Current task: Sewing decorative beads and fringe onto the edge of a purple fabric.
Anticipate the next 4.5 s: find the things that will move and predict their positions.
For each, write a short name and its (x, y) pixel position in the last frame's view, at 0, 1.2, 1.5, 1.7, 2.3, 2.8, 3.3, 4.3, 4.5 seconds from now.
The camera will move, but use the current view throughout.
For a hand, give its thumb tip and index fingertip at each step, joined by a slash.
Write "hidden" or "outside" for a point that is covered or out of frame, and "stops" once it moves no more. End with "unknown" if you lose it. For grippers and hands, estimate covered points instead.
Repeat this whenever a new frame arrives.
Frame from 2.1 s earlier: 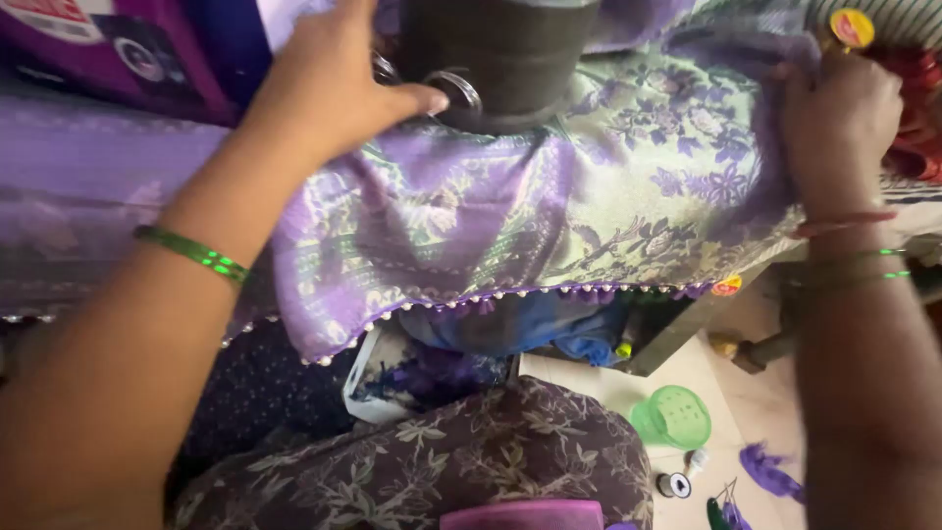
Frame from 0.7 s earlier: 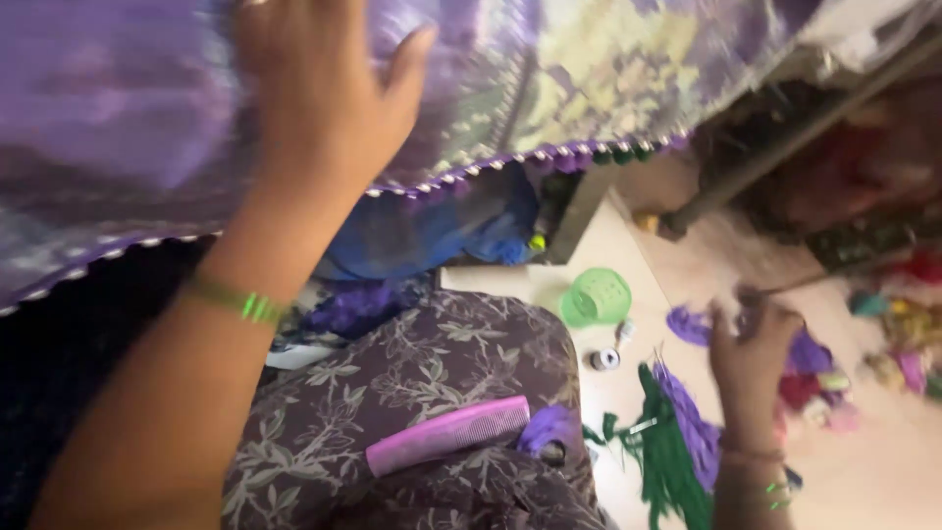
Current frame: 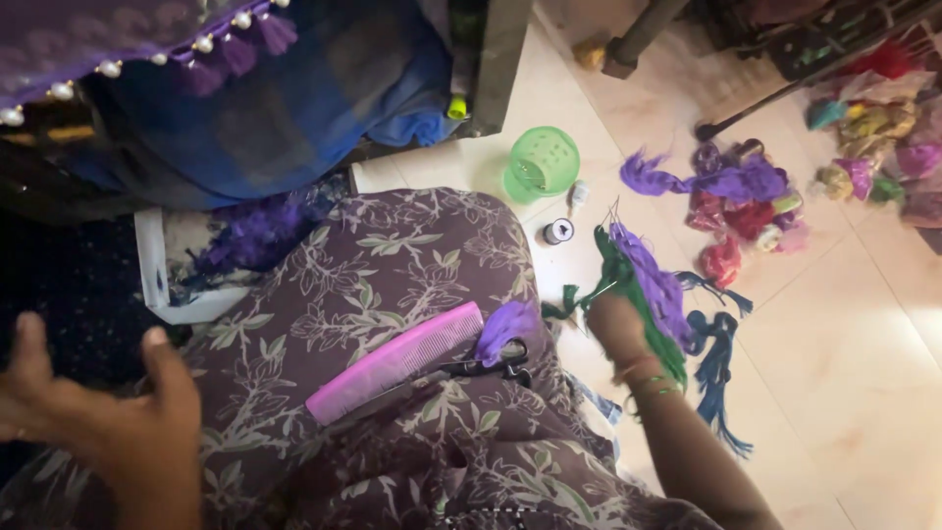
pink comb: (395, 362) (395, 362) (395, 362) (395, 362) (381, 369) (487, 154) (583, 204) (502, 271) (533, 234)
short green thread tuft on a needle: (564, 306) (513, 263) (461, 273) (412, 283) (275, 358) (238, 344) (453, 224) (459, 277) (462, 269)
left hand: (151, 355)/(46, 335) (343, 343)/(335, 334) (422, 334)/(417, 320) (360, 337)/(355, 320) (248, 348)/(257, 332) (201, 337)/(202, 323) (450, 237)/(456, 229) (441, 291)/(449, 285) (439, 291)/(445, 287)
right hand: (595, 307)/(598, 315) (554, 271)/(552, 271) (429, 319)/(428, 303) (466, 275)/(471, 260) (425, 350)/(393, 310) (510, 188)/(520, 181) (594, 242)/(607, 234) (550, 282)/(551, 277) (555, 269)/(562, 264)

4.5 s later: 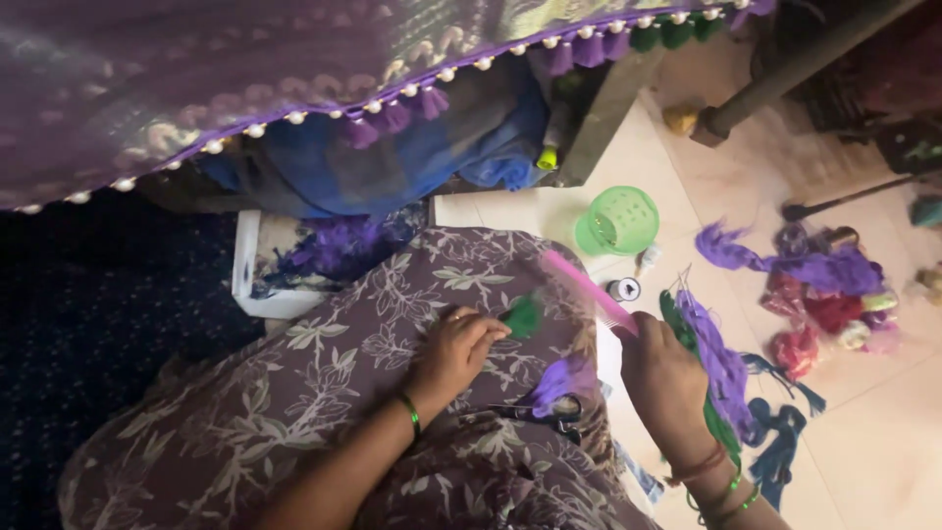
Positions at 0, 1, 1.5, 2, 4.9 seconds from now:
pink comb: (598, 296) (393, 445) stops
short green thread tuft on a needle: (521, 317) (422, 328) (424, 297) (442, 258) (544, 289)
left hand: (494, 333)/(501, 330) (393, 326)/(392, 319) (353, 296)/(391, 290) (390, 310)/(407, 305) unknown
right hand: (613, 334)/(621, 331) (391, 290)/(384, 271) (387, 243)/(379, 240) (437, 184)/(424, 182) (666, 296)/(692, 285)

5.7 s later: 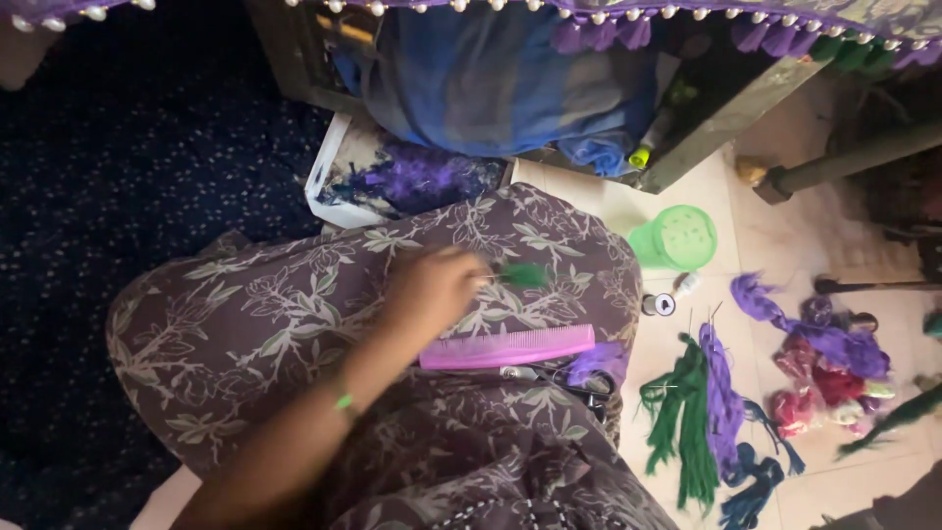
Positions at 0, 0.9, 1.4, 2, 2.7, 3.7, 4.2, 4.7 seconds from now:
pink comb: (508, 349) (508, 349) (508, 351) (754, 270) (677, 258) (650, 259) (638, 249) (532, 327)
short green thread tuft on a needle: (521, 275) (272, 330) stops
long green thread bundle on a needle: (898, 418) (464, 299) (432, 246) (650, 160) (565, 308) (561, 300) (551, 309) (555, 298)
left hand: (475, 279)/(474, 280) (467, 350)/(471, 332) (369, 210)/(372, 199) (712, 98)/(715, 86) (484, 335)/(488, 336) (485, 346)/(480, 346) (472, 344)/(467, 346) (457, 339)/(459, 341)
right hand: (902, 364)/(897, 354) (508, 348)/(492, 328) (586, 339)/(571, 320) (783, 272)/(797, 252) (707, 284)/(708, 279) (655, 299)/(656, 286) (647, 304)/(652, 286) (615, 341)/(605, 321)

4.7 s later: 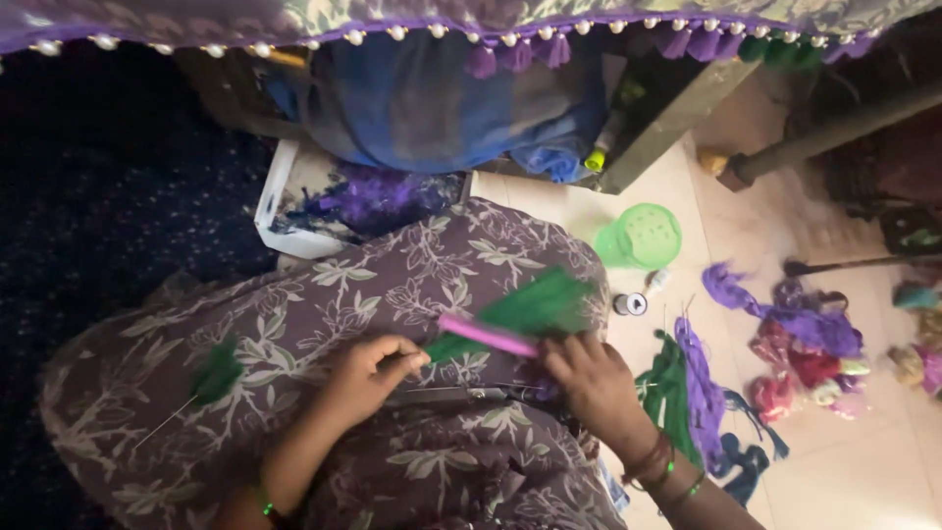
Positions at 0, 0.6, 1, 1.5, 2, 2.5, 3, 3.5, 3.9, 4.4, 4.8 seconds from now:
pink comb: (500, 340) (616, 284) (669, 272) (597, 235) (489, 391) stops
long green thread bundle on a needle: (518, 312) (499, 321) (232, 268) (164, 249) (466, 277) (608, 254) (690, 289) (659, 225) (634, 173) (635, 168) (636, 164)
purple sari with beaded edge: (412, 15) (412, 15) (412, 15) (412, 15) (412, 15) (412, 15) (412, 15) outside outside outside outside
left hand: (420, 362)/(422, 363) (400, 362)/(405, 361) (95, 232)/(98, 235) (81, 250)/(71, 250) (446, 312)/(442, 300) (480, 304)/(468, 307) (623, 116)/(618, 94) (644, 127)/(642, 125) (638, 141)/(640, 130) (643, 146)/(634, 136) (653, 134)/(652, 120)
right hand: (582, 352)/(570, 332) (629, 329)/(634, 311) (658, 332)/(658, 315) (636, 289)/(636, 271) (477, 323)/(468, 299) (935, 148)/(897, 145) (700, 234)/(683, 225) (641, 162)/(629, 163) (664, 169)/(664, 137) (662, 150)/(682, 114) (741, 112)/(756, 86)

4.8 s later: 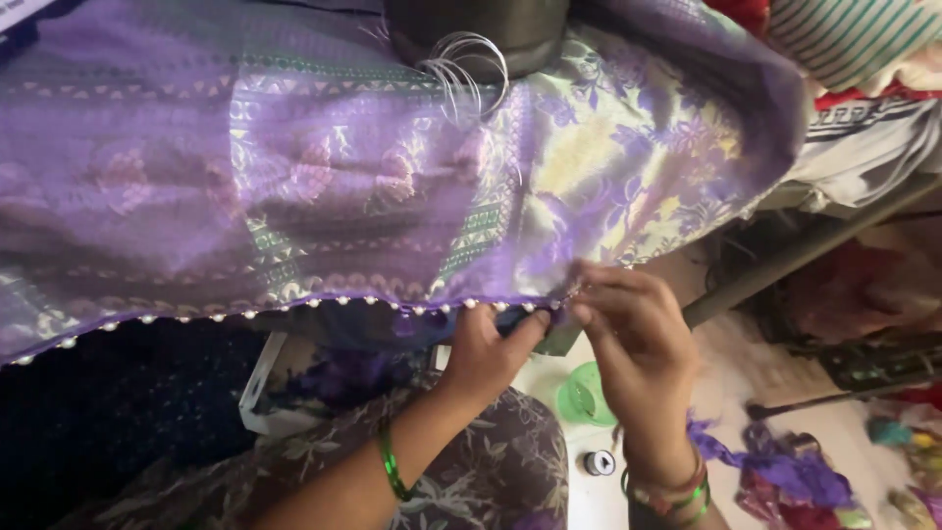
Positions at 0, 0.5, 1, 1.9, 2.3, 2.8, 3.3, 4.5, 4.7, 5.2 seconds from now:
pink comb: outside outside outside outside outside outside outside (415, 493) (524, 382) (540, 346)
long green thread bundle on a needle: (539, 330) (532, 331) (621, 226) (556, 374) (521, 359) (529, 314) hidden (508, 309) (497, 311) (489, 315)
purple sari with beaded edge: (383, 177) (377, 175) (372, 174) (372, 179) (368, 168) (374, 162) (376, 168) (332, 218) (319, 203) (317, 191)
left hand: (542, 312)/(543, 299) (531, 292)/(551, 301) (524, 292)/(545, 303) (532, 318)/(537, 310) (528, 314)/(541, 324) (517, 303)/(515, 297) (532, 321)/(528, 311) (532, 262)/(537, 273) (527, 267)/(536, 275) (517, 271)/(527, 284)
right hand: (582, 306)/(584, 291) (610, 245)/(617, 234) (878, 73)/(812, 85) (647, 499)/(622, 497) (594, 364)/(564, 351) (541, 300)/(525, 307) (552, 289)/(527, 295) (456, 494)/(431, 472) (562, 412)/(566, 388) (583, 353)/(575, 321)

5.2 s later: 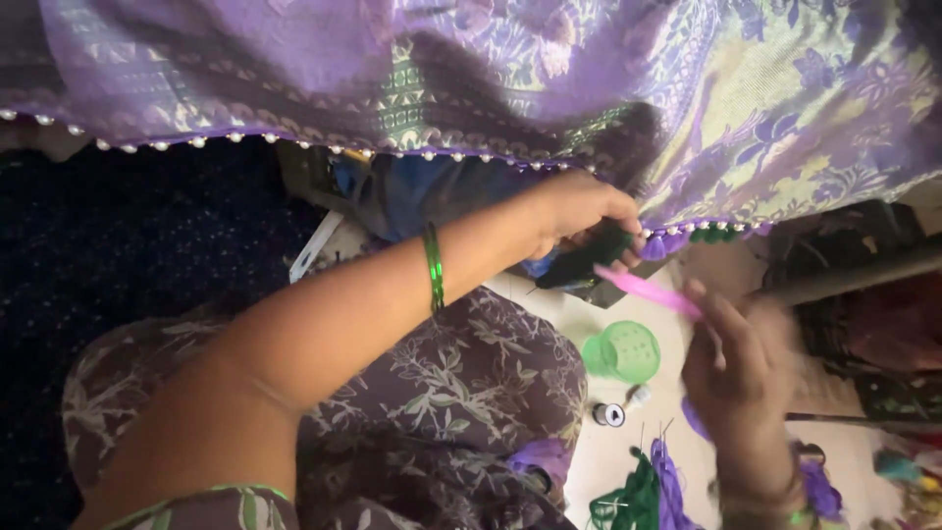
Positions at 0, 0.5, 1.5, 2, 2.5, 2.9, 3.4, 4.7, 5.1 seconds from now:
pink comb: (662, 296) (735, 269) (703, 308) (843, 327) (720, 354) (536, 428) stops
long green thread bundle on a needle: (589, 256) (579, 281) (591, 270) (603, 285) (591, 291) (619, 278) hidden (606, 332) (603, 301)
purple sari with beaded edge: (456, 77) (449, 69) (473, 50) (506, 57) (511, 58) (510, 61) (505, 64) (512, 72) (516, 68)
left hand: (636, 219)/(638, 236) (629, 219)/(627, 232) (623, 237)/(623, 250) (643, 257)/(631, 265) (633, 251)/(637, 263) (620, 287)/(623, 304) (638, 266)/(631, 271) stops
right hand: (692, 317)/(702, 282) (705, 269)/(682, 251) (662, 322)/(639, 299) (729, 314)/(767, 325) (670, 368)/(677, 351) (659, 283)/(633, 275) (630, 276)/(606, 270) (684, 285)/(678, 278) (753, 4)/outside

